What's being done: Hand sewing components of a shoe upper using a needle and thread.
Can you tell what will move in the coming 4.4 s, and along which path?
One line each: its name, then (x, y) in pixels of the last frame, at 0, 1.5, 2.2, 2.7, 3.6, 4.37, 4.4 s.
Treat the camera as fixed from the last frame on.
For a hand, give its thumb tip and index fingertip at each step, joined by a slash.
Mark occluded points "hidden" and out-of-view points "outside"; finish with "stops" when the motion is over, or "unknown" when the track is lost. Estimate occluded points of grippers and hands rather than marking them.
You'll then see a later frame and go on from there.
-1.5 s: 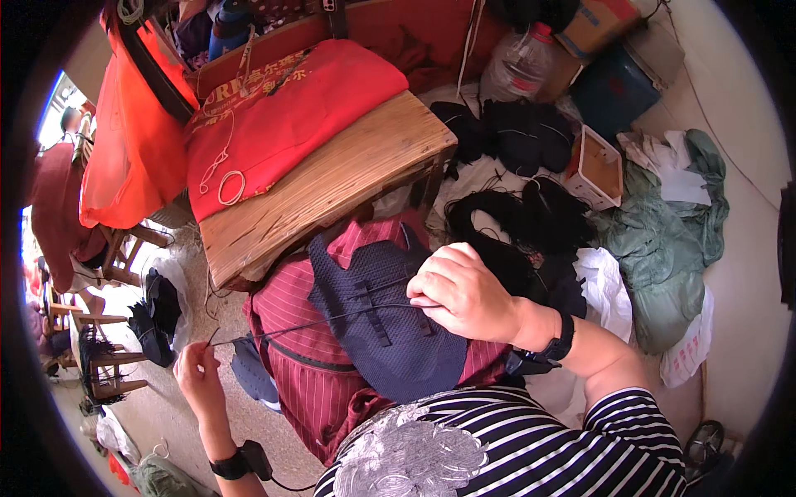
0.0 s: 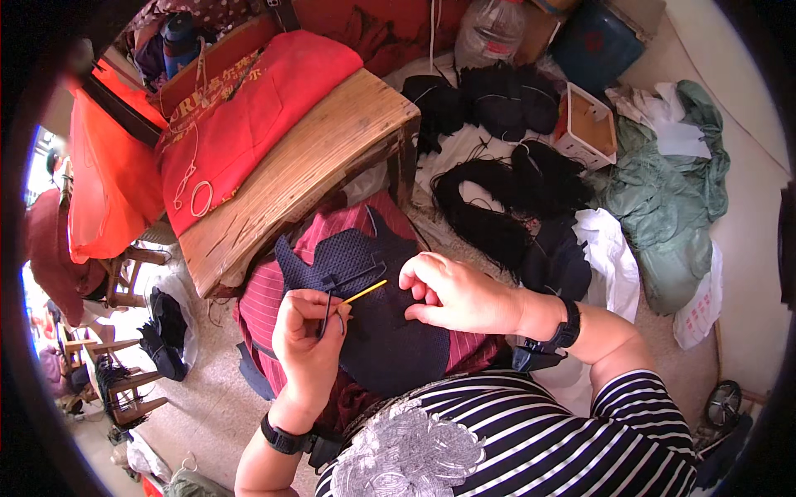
yellow plastic needle: (364, 292) (392, 296) (417, 248) (388, 276) (500, 120) (388, 324) (388, 322)
black lacing cord: (348, 281) (354, 292) (347, 302) (345, 301) (452, 243) (395, 291) (394, 290)
left hand: (341, 314)/(328, 312) (360, 352)/(370, 322) (368, 373)/(375, 350) (368, 377)/(376, 349) (365, 376)/(375, 348) (360, 365)/(357, 344) (361, 367)/(359, 346)
right hand: (412, 317)/(413, 287) (413, 298)/(436, 284) (406, 255)/(399, 243) (399, 270)/(385, 265) (505, 133)/(494, 140) (406, 318)/(400, 309) (406, 317)/(401, 307)

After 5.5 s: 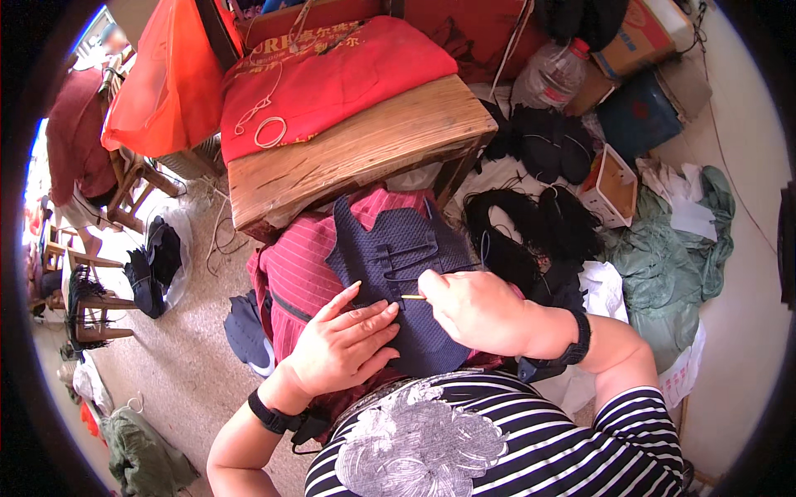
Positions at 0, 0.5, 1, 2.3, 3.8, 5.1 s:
yellow plastic needle: (417, 297) (418, 291) (413, 295) (349, 323) hidden (240, 336)
black lacing cord: (417, 275) (407, 266) (420, 271) (403, 305) (370, 283) (335, 288)
left hand: (390, 352)/(393, 330) (396, 340)/(403, 322) (393, 305)/(385, 288) (343, 338)/(341, 332) (292, 280)/(293, 274) (233, 302)/(229, 297)
right hand: (437, 303)/(434, 292) (425, 289)/(426, 285) (438, 297)/(447, 288) (424, 320)/(434, 299) (454, 312)/(454, 304) (454, 280)/(459, 242)

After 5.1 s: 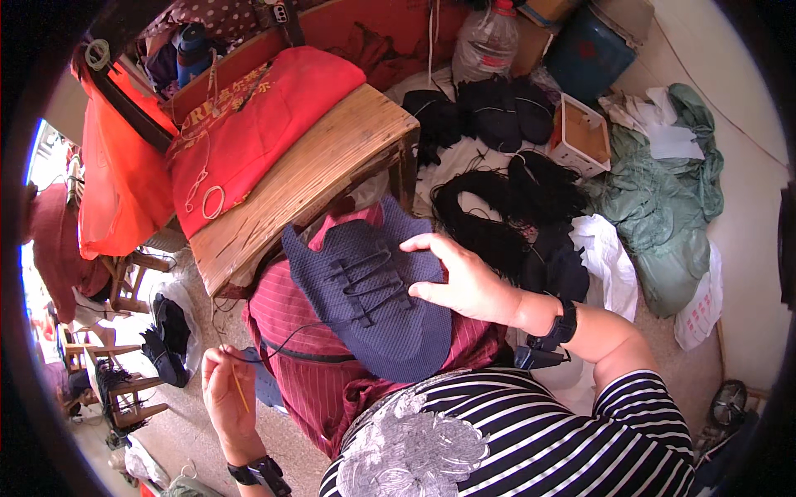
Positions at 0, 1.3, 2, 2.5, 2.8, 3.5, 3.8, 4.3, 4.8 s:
yellow plastic needle: (240, 389) (428, 334) (421, 240) (425, 282) (422, 283) (389, 300) (380, 303) (376, 311) (376, 310)
black lacing cord: (311, 326) (360, 294) (422, 294) (430, 306) (429, 306) (437, 325) (405, 305) (414, 297) (416, 320)
left hand: (226, 361)/(222, 358) (397, 358)/(398, 302) (354, 358)/(362, 330) (382, 355)/(398, 319) (380, 359)/(398, 320) (377, 348)/(385, 328) (360, 323)/(355, 317) (377, 330)/(360, 312) (368, 339)/(357, 332)
right hand: (414, 292)/(410, 252) (406, 341)/(398, 338) (447, 243)/(436, 241) (447, 276)/(442, 275) (442, 276)/(439, 277) (414, 288)/(418, 287) (410, 285)/(416, 290) (400, 292)/(418, 308) (403, 291)/(414, 297)

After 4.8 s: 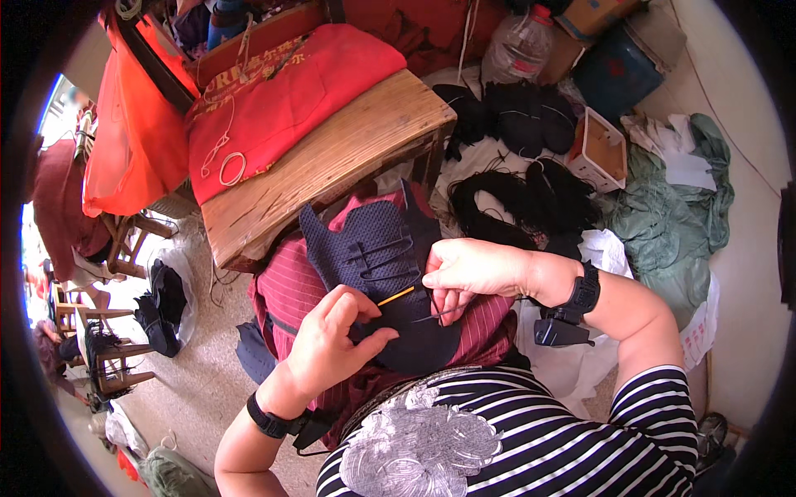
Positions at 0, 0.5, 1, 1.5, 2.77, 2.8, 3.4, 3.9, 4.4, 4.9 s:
yellow plastic needle: (394, 297) (395, 300) (384, 307) (362, 313) (357, 319) (342, 316) (296, 315) (299, 313) (329, 313) (339, 318)
black lacing cord: (433, 311) (440, 310) (409, 294) (398, 296) (401, 293) (399, 293) (363, 300) (359, 303) (366, 301) (367, 297)
left hand: (382, 326)/(372, 317) (385, 315)/(363, 323) (371, 325)/(349, 333) (361, 330)/(333, 341) (350, 312)/(364, 298) (338, 309)/(350, 296) (306, 313)/(309, 305) (304, 318)/(307, 308) (329, 318)/(333, 308) (332, 320)/(338, 310)
right hand: (423, 280)/(432, 288) (419, 280)/(429, 291) (412, 279)/(422, 297) (418, 277)/(427, 292) (431, 295)/(428, 288) (431, 294)/(429, 288) (414, 317)/(412, 296) (410, 311)/(410, 299) (412, 325)/(402, 316) (397, 334)/(384, 322)

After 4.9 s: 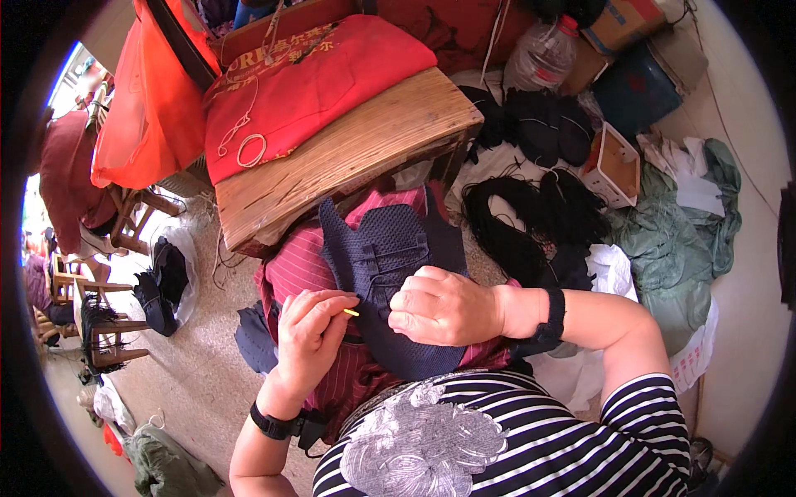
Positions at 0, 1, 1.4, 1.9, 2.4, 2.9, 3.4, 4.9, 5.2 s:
yellow plastic needle: (350, 312) (311, 310) (297, 310) (295, 298) (347, 335) (435, 337) (427, 303) (414, 296) (428, 299)
black lacing cord: (381, 292) (369, 300) (367, 302) (367, 302) (392, 300) (396, 267) (399, 294) (398, 281) (412, 289)
left hand: (342, 313)/(350, 303) (306, 310)/(312, 299) (295, 313)/(299, 305) (302, 321)/(299, 308) (337, 357)/(334, 350) (389, 352)/(396, 328) outside (386, 300)/(388, 290) (386, 301)/(389, 291)
right hand: (408, 332)/(396, 319) (419, 318)/(415, 287) (420, 317)/(421, 283) (426, 313)/(426, 286) (434, 289)/(427, 281) (410, 359)/(384, 347) (451, 311)/(450, 314) (428, 306)/(438, 300) (436, 312)/(452, 291)

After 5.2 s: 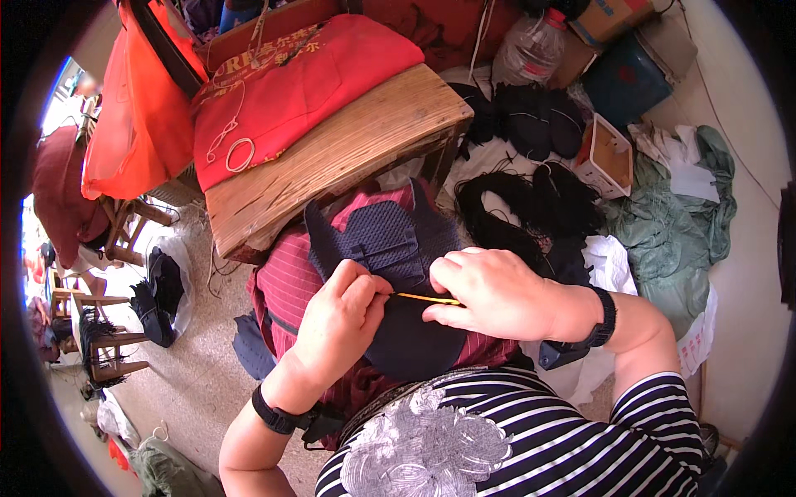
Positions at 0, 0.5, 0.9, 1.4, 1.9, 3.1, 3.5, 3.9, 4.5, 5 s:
yellow plastic needle: (425, 298) (406, 297) (332, 295) hidden hidden (248, 312) (253, 288) (352, 297) (365, 294) (363, 292)
black lacing cord: (408, 288) (400, 287) (401, 297) (400, 301) (366, 303) (392, 297) (393, 296) (395, 296) (405, 296) (402, 297)
left hand: (382, 302)/(384, 291) (380, 301)/(380, 291) (300, 304)/(297, 296) (354, 309)/(351, 296) (290, 324)/(291, 314) (260, 309)/(274, 289) (268, 305)/(276, 290) (326, 317)/(331, 304) (336, 311)/(345, 298) (337, 303)/(342, 295)
right hand: (434, 311)/(449, 289) (425, 307)/(438, 292) (431, 314)/(443, 295) (429, 307)/(440, 292) (429, 307)/(440, 292) (437, 288)/(440, 269) (431, 284)/(439, 268) (415, 285)/(440, 264) (423, 286)/(447, 264) (419, 288)/(420, 262)

